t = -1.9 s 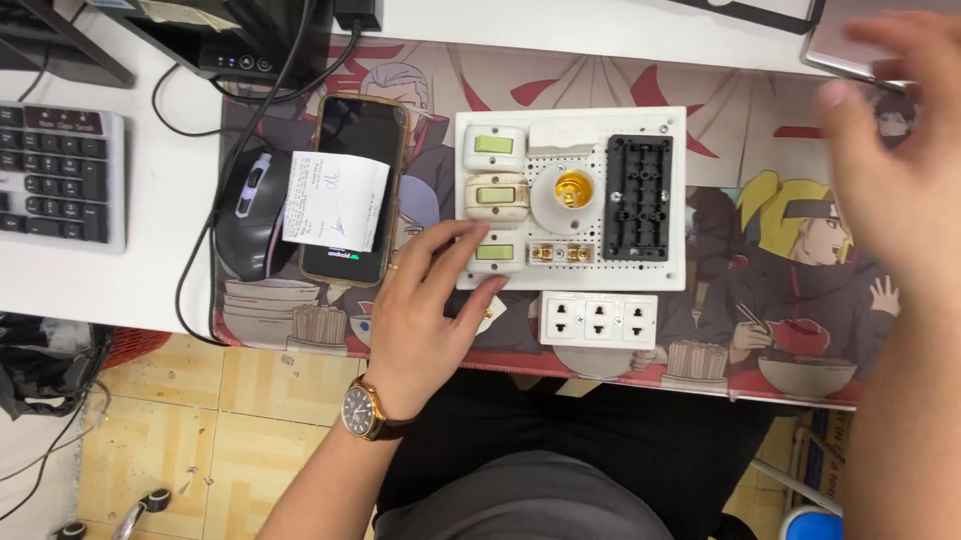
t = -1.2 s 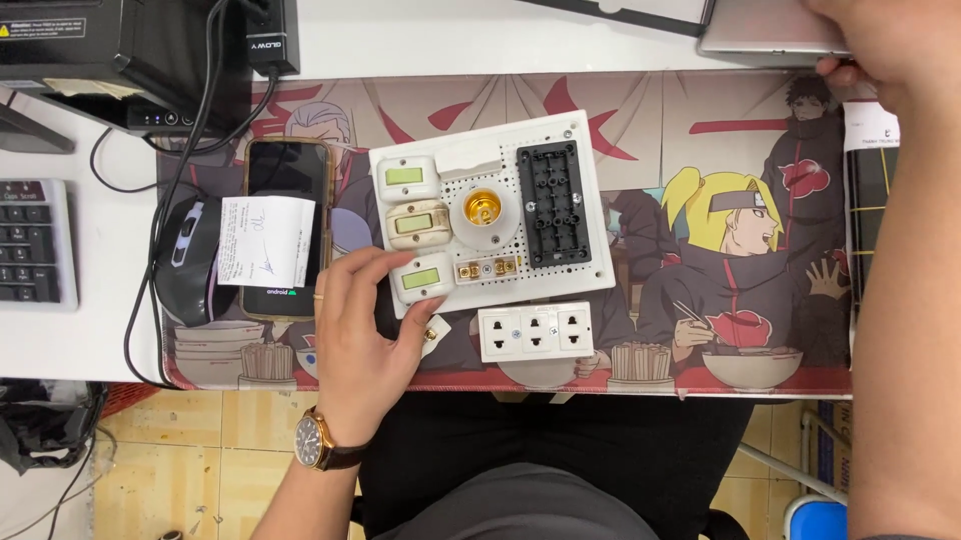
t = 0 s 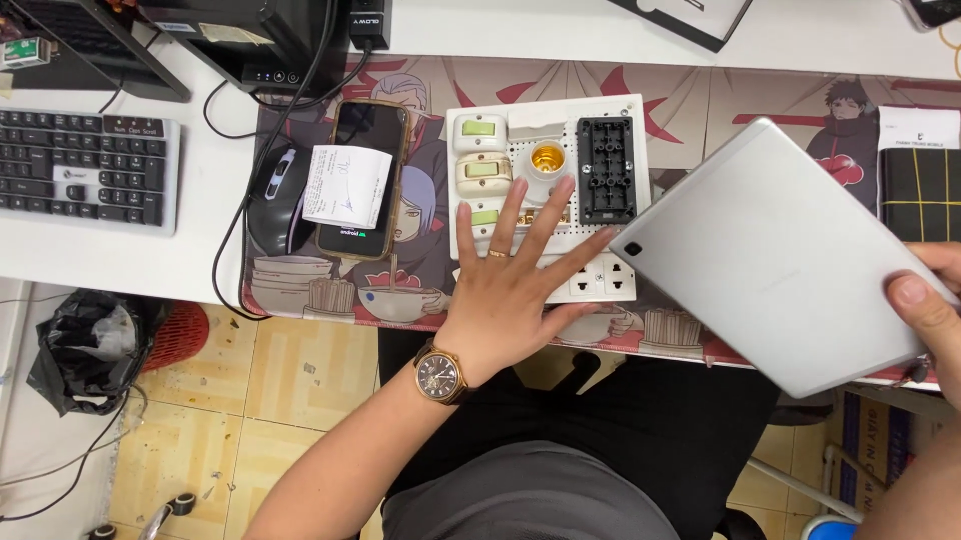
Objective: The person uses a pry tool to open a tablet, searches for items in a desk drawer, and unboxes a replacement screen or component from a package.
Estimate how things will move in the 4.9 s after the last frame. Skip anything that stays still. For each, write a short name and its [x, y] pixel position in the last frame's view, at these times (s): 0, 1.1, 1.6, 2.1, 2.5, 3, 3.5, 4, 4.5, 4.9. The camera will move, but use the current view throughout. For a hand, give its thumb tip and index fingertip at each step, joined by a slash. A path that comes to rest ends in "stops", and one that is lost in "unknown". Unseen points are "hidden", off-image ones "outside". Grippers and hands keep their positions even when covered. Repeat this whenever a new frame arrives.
silver tablet: [784, 255] [626, 330] [651, 223] [648, 307] [647, 340] [682, 358] [681, 370] [668, 374] [599, 359] [547, 351]
metal tweezers: hidden hidden hidden hidden hidden hidden hidden hidden [839, 376] [745, 393]
left hand: [601, 306]/[609, 228] [537, 349]/[537, 325] unknown
right hand: [896, 283]/[885, 257] [731, 376]/[705, 361] [623, 375]/[623, 341] outside outside outside outside outside [930, 355]/[862, 400] [788, 375]/[766, 379]

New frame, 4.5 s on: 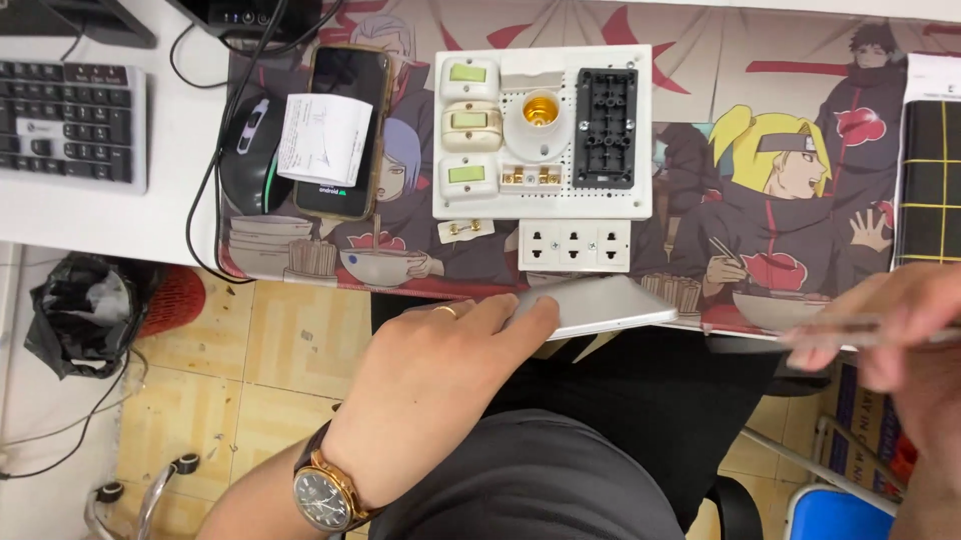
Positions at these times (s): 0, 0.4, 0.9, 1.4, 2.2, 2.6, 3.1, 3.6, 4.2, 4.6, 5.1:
silver tablet: [571, 310] [529, 309] [516, 308] [513, 312] [518, 309] [525, 307] stops
metal tweezers: [833, 336] [726, 347] [747, 369] [730, 387] [832, 399] [820, 395] [826, 415] [692, 403] [831, 412] [832, 471] [846, 478]
left hand: [461, 341]/[521, 321] [467, 324]/[521, 311] [467, 326]/[521, 311] [484, 325]/[520, 312] [476, 324]/[521, 320] [476, 328]/[526, 316] [491, 329]/[535, 315] [487, 328]/[531, 311] [476, 322]/[527, 312] [476, 319]/[528, 311] [484, 326]/[531, 315]
right hand: [933, 311]/[856, 361] [774, 325]/[752, 333] [768, 362]/[770, 370] [655, 356]/[670, 388] [787, 397]/[729, 341] [775, 398]/[729, 349] [782, 420]/[729, 335] [703, 419]/[680, 332] [891, 439]/[835, 394] [880, 472]/[857, 457] [885, 472]/[866, 460]

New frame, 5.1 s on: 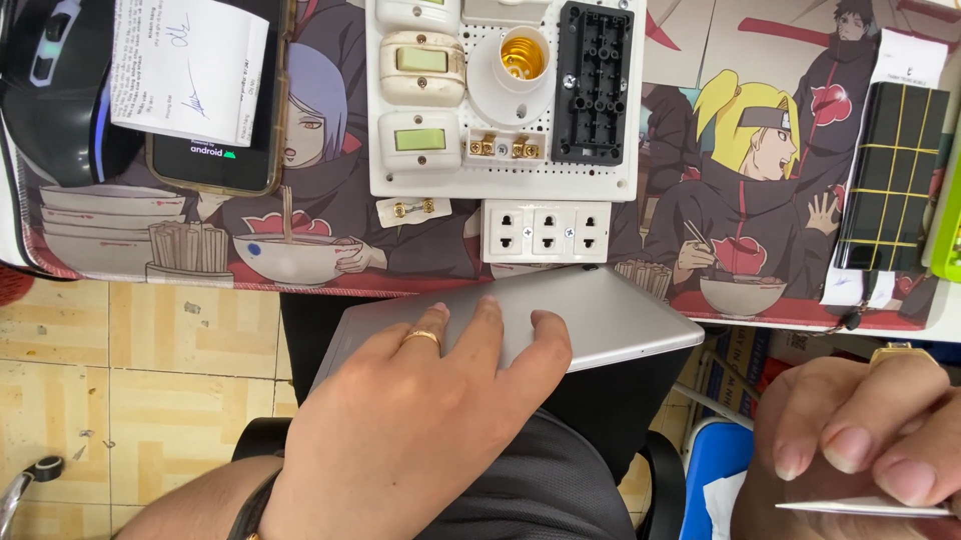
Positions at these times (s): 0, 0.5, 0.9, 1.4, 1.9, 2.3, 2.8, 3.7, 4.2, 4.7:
metal tweezers: [878, 507] [937, 421] [809, 411] [781, 395] [783, 393] [777, 389] [784, 322] [777, 398] [777, 366] [789, 397]
left hand: [463, 341]/[525, 329] [458, 341]/[523, 329] [458, 338]/[523, 327] [472, 336]/[528, 326] [474, 336]/[529, 326] [473, 337]/[528, 326] [477, 335]/[531, 333] [478, 334]/[528, 333] [469, 331]/[526, 330] [484, 329]/[527, 336]
right hand: [925, 506]/[898, 488] outside/[927, 409] [851, 457]/[841, 409] [798, 420]/[749, 379] [794, 412]/[793, 375] [785, 418]/[776, 375] [785, 334]/[789, 303] [770, 403]/[727, 383] [802, 394]/[791, 355] [805, 402]/[698, 362]

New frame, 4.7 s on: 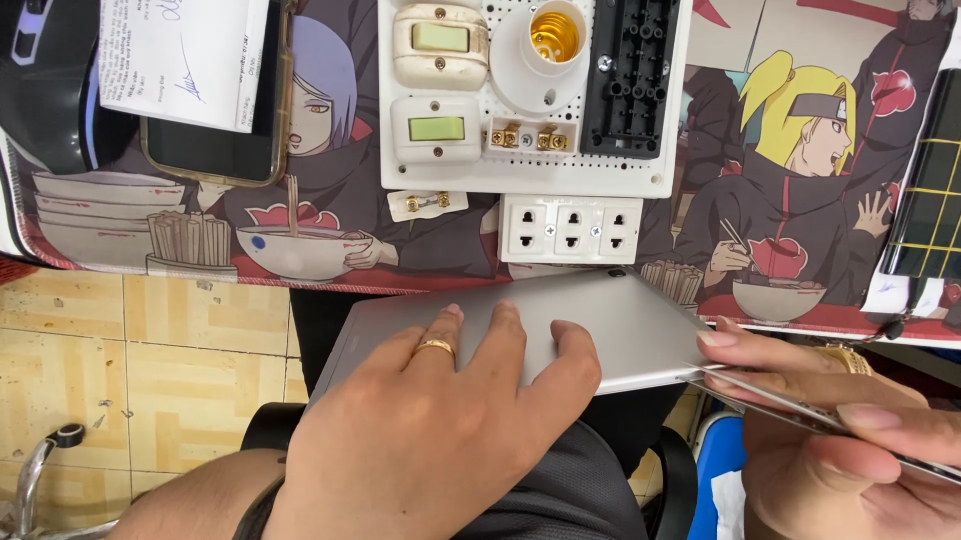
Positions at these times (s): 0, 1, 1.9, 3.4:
metal tweezers: [833, 424] outside [913, 441] [781, 434]
left hand: [500, 337]/[547, 347] [479, 329]/[549, 340] [480, 324]/[548, 335] [513, 335]/[563, 337]
right hand: [858, 438]/[727, 373] outside [956, 497]/[936, 434] [785, 451]/[739, 352]

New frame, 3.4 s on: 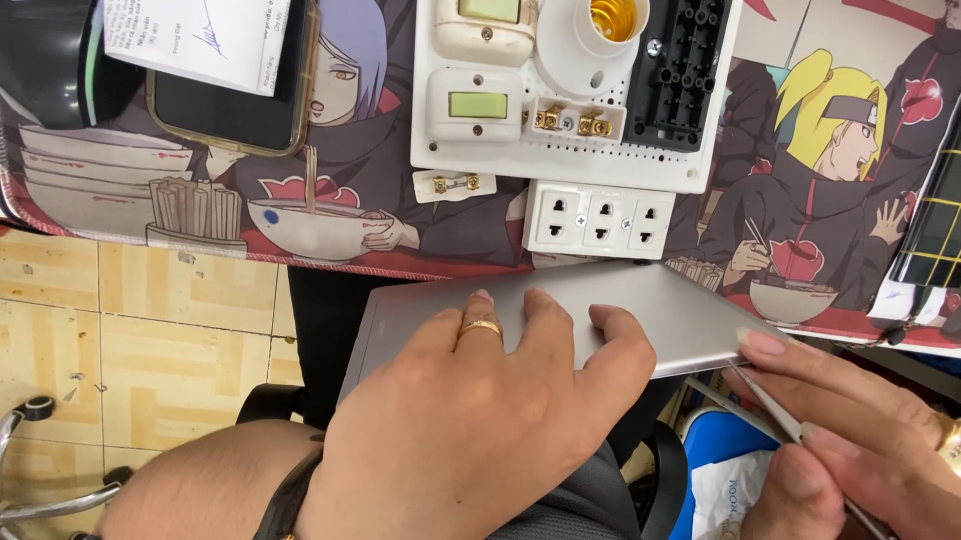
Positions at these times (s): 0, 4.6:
silver tablet: [578, 315] [448, 240]
metal tweezers: [796, 435] outside
left hand: [537, 326]/[592, 331] [399, 274]/[411, 227]
right hand: [800, 452]/[755, 351] outside

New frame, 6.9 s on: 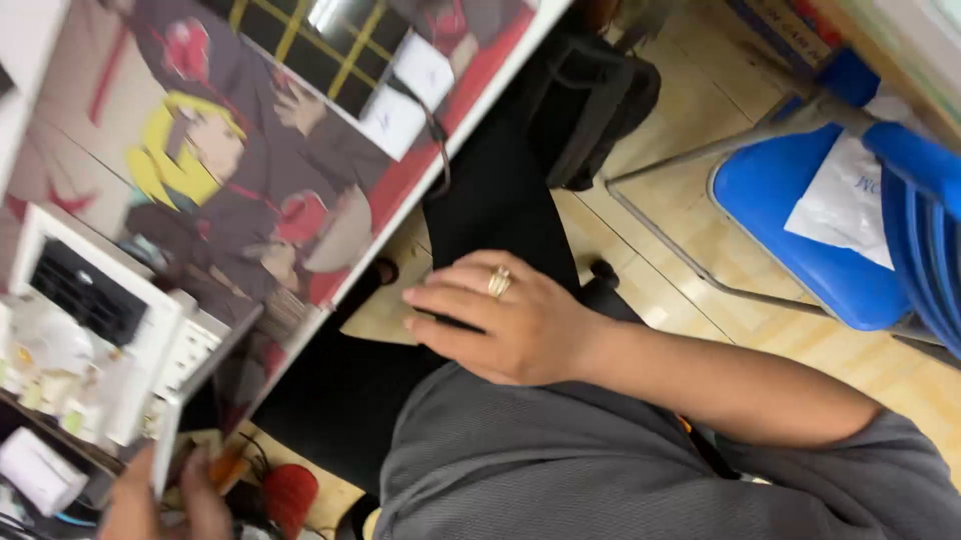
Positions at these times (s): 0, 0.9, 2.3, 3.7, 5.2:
silver tablet: [195, 393] [257, 392] [204, 431] [202, 413] [183, 432]
teal-handled pry blade: hidden hidden hidden [599, 49] [380, 320]
left hand: [196, 455]/[168, 438] [234, 457]/[230, 427] [208, 456]/[218, 424] [192, 466]/[187, 432] [180, 457]/[183, 439]
right hand: [425, 328]/[412, 319] [474, 331]/[467, 331] [198, 465]/[180, 466] [589, 99]/[578, 94] [400, 344]/[354, 288]

